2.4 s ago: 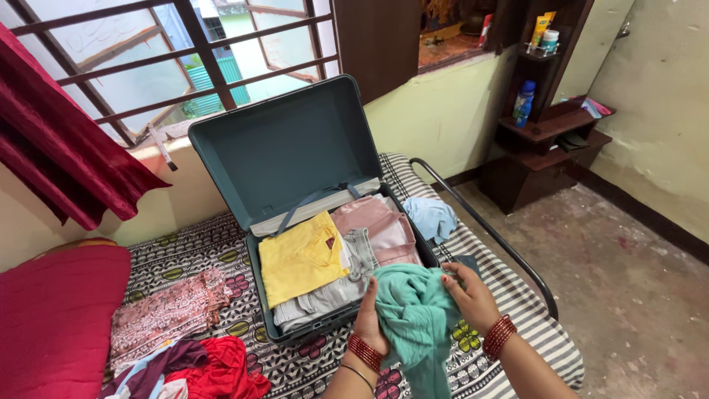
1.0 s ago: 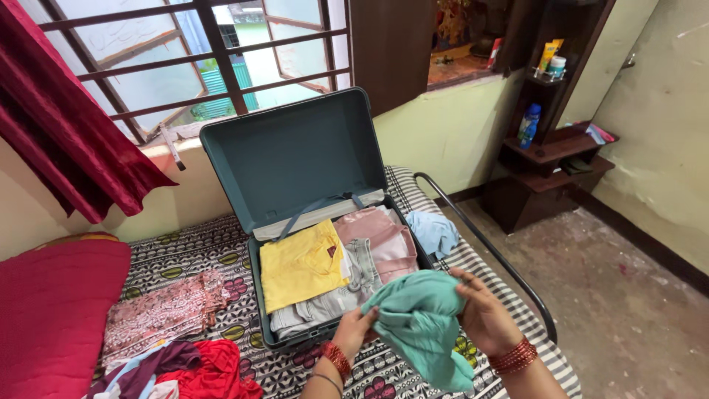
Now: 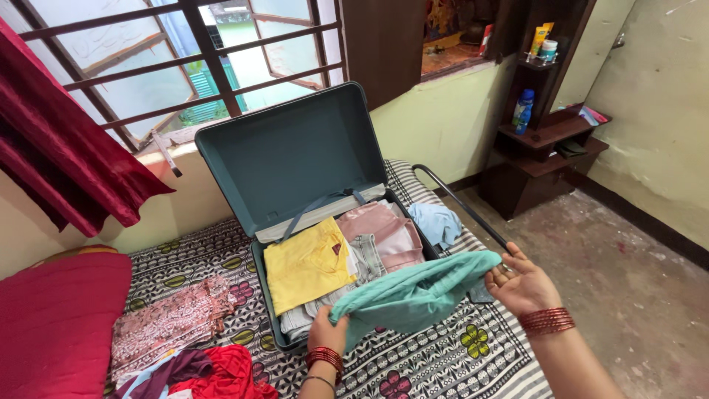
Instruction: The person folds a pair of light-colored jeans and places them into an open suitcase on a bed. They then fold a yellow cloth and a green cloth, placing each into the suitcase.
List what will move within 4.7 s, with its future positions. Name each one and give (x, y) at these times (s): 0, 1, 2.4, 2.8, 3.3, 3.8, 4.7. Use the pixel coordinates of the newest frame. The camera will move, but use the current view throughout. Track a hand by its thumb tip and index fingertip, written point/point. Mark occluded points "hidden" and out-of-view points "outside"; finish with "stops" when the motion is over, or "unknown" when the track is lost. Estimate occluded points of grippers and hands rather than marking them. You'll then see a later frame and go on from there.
green T-shirt: (412, 297) (405, 289) (411, 293) (406, 302) (419, 377) (465, 343) (457, 344)
left hand: (346, 316)/(333, 311) (354, 271)/(347, 263) (319, 271)/(312, 263) (320, 281)/(320, 268) (341, 369)/(337, 352) (404, 341)/(399, 329) (439, 383)/(428, 377)
right hand: (507, 256)/(508, 245) (454, 264)/(451, 260) (504, 232)/(506, 214) (505, 258)/(498, 238) (535, 344)/(524, 338) (525, 328)/(525, 324) (515, 384)/(518, 377)

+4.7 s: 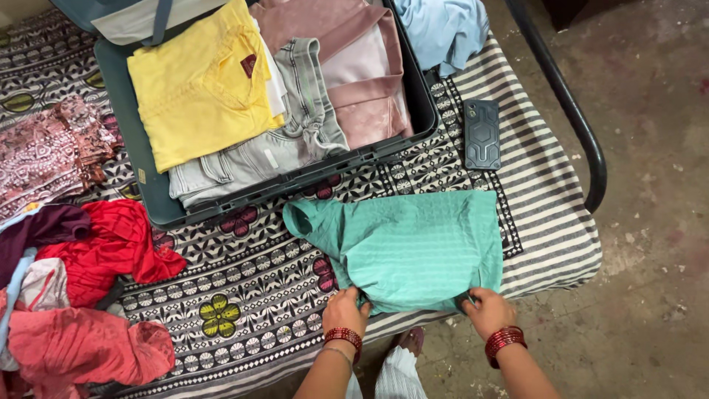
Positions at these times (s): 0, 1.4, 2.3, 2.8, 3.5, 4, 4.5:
left hand: (367, 305)/(356, 293) (386, 277)/(381, 264) (384, 274)/(379, 262) (381, 275)/(374, 260) (380, 277)/(375, 263) (382, 276)/(377, 263) (375, 279)/(368, 264)
right hand: (464, 302)/(472, 291) (415, 262)/(416, 255) (412, 260)/(415, 256) (555, 287)/(554, 289) (465, 239)/(477, 230) (488, 263)/(498, 256) (461, 311)/(479, 300)

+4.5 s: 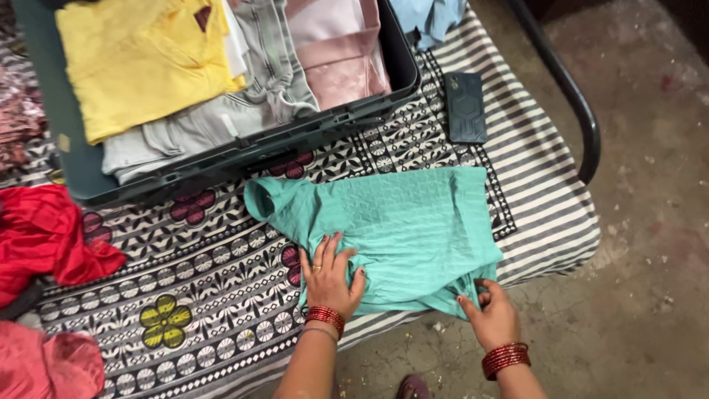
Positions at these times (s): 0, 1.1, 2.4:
green T-shirt: (393, 236) (347, 378) outside
left hand: (359, 269)/(350, 253) outside outside
right hand: (462, 302)/(480, 288) (588, 245)/(579, 211) outside/(304, 345)

